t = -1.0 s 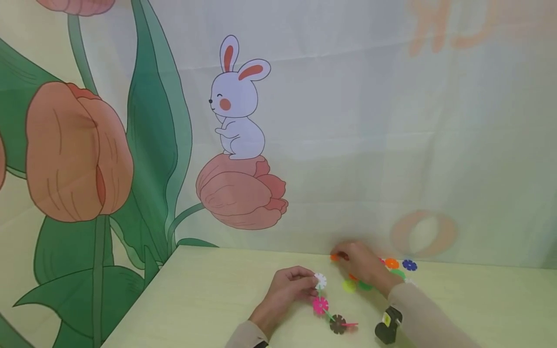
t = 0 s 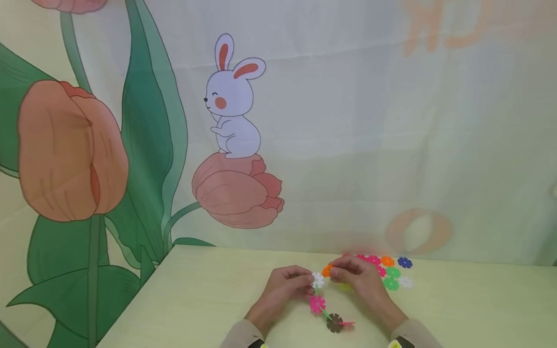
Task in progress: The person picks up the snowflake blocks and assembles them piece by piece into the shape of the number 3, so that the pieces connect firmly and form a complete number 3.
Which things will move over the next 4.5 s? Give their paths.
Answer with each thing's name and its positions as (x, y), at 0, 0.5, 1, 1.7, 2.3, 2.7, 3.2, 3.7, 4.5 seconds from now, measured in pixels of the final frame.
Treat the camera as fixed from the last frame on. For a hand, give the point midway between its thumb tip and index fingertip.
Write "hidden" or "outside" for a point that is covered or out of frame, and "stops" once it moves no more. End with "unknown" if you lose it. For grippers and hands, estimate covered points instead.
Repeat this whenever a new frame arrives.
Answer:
multicolored snowflake block chain: (318, 304) (317, 306) (316, 307) (316, 308) (315, 307) (314, 310) (318, 309) (323, 312) (327, 315)
right hand: (327, 261) (326, 261) (324, 263) (324, 264) (323, 264) (322, 266) (320, 264) (332, 256) (337, 275)

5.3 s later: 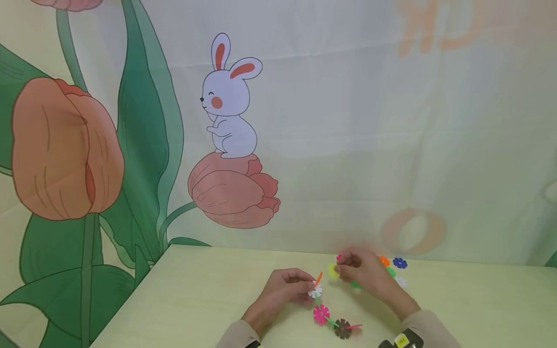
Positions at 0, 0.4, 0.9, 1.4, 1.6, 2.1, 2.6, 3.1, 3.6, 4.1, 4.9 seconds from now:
multicolored snowflake block chain: (321, 314) (324, 313) (322, 309) (323, 309) (323, 310) (322, 310) (329, 315) (331, 320) (332, 322) stops
orange snowflake block: (319, 278) (323, 277) (321, 275) (322, 275) (323, 276) (324, 276) (323, 280) (319, 286) (321, 288) stops
yellow snowflake block: (334, 271) (332, 261) (329, 262) (327, 263) (327, 264) (327, 265) (325, 268) (321, 275) (323, 275) stops
left hand: (312, 274) (315, 274) (314, 271) (315, 270) (315, 270) (316, 269) stops

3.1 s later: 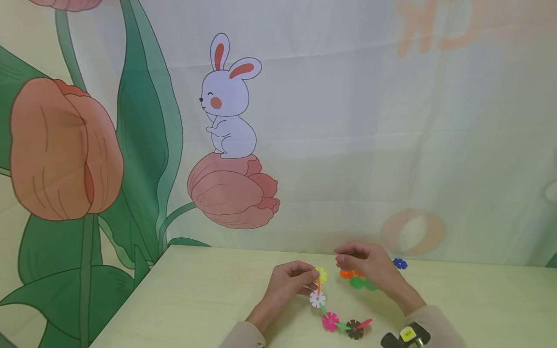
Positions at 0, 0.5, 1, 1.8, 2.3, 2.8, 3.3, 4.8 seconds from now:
orange snowflake block: (346, 274) (346, 274) (344, 272) (346, 271) (344, 271) (345, 275) (343, 277) (328, 268)
right hand: (332, 250) (338, 261) (337, 266) (339, 267) (339, 266) (340, 265) (337, 269) (327, 258)

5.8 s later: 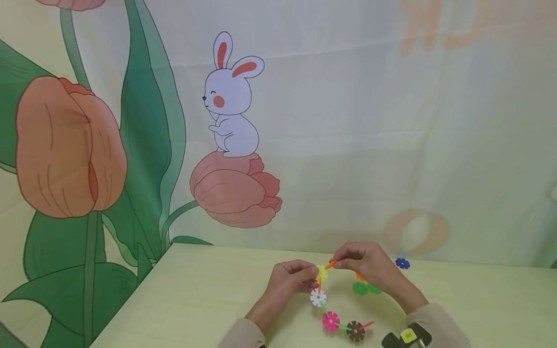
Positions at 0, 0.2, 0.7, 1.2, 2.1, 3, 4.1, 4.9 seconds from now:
multicolored snowflake block chain: (331, 322) (330, 322) (330, 325) (340, 323) (348, 328) stops
orange snowflake block: (319, 286) (319, 286) (318, 289) (322, 292) (326, 299) stops
yellow snowflake block: (321, 274) (321, 275) (322, 277) (323, 281) (322, 288) stops
orange snowflake block: (330, 265) (328, 266) (326, 269) (327, 269) (325, 274) stops
pink snowflake block: hidden hidden hidden hidden (344, 259) (346, 263) (332, 259) (328, 264)

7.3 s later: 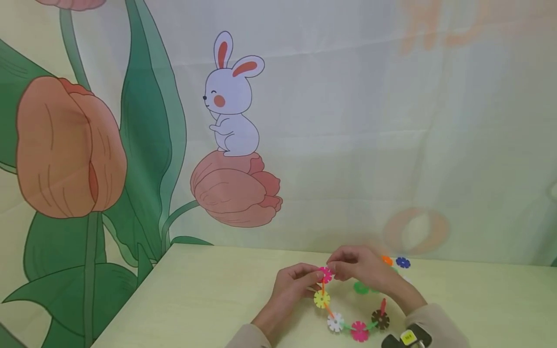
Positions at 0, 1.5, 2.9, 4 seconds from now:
green snowflake block: (360, 288) (355, 277) (336, 266) (335, 266)
right hand: (325, 259) (349, 267) (334, 258) (334, 260)

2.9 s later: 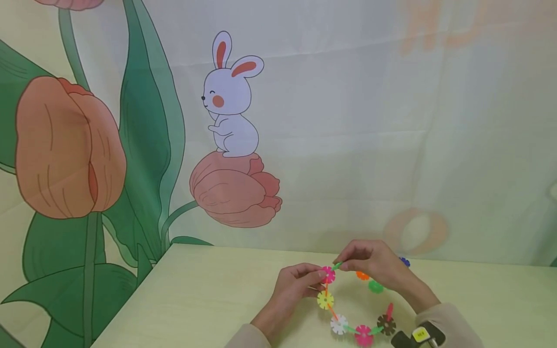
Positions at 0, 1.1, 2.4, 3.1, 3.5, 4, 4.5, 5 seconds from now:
multicolored snowflake block chain: (364, 335) (362, 337) (371, 327) stops
green snowflake block: (376, 286) (376, 286) (376, 286) (376, 286) (376, 286) (374, 283) (361, 261) (343, 257)
right hand: (334, 258) (334, 260) (332, 257) (363, 265) (367, 277) (367, 274) (354, 254) (341, 249)

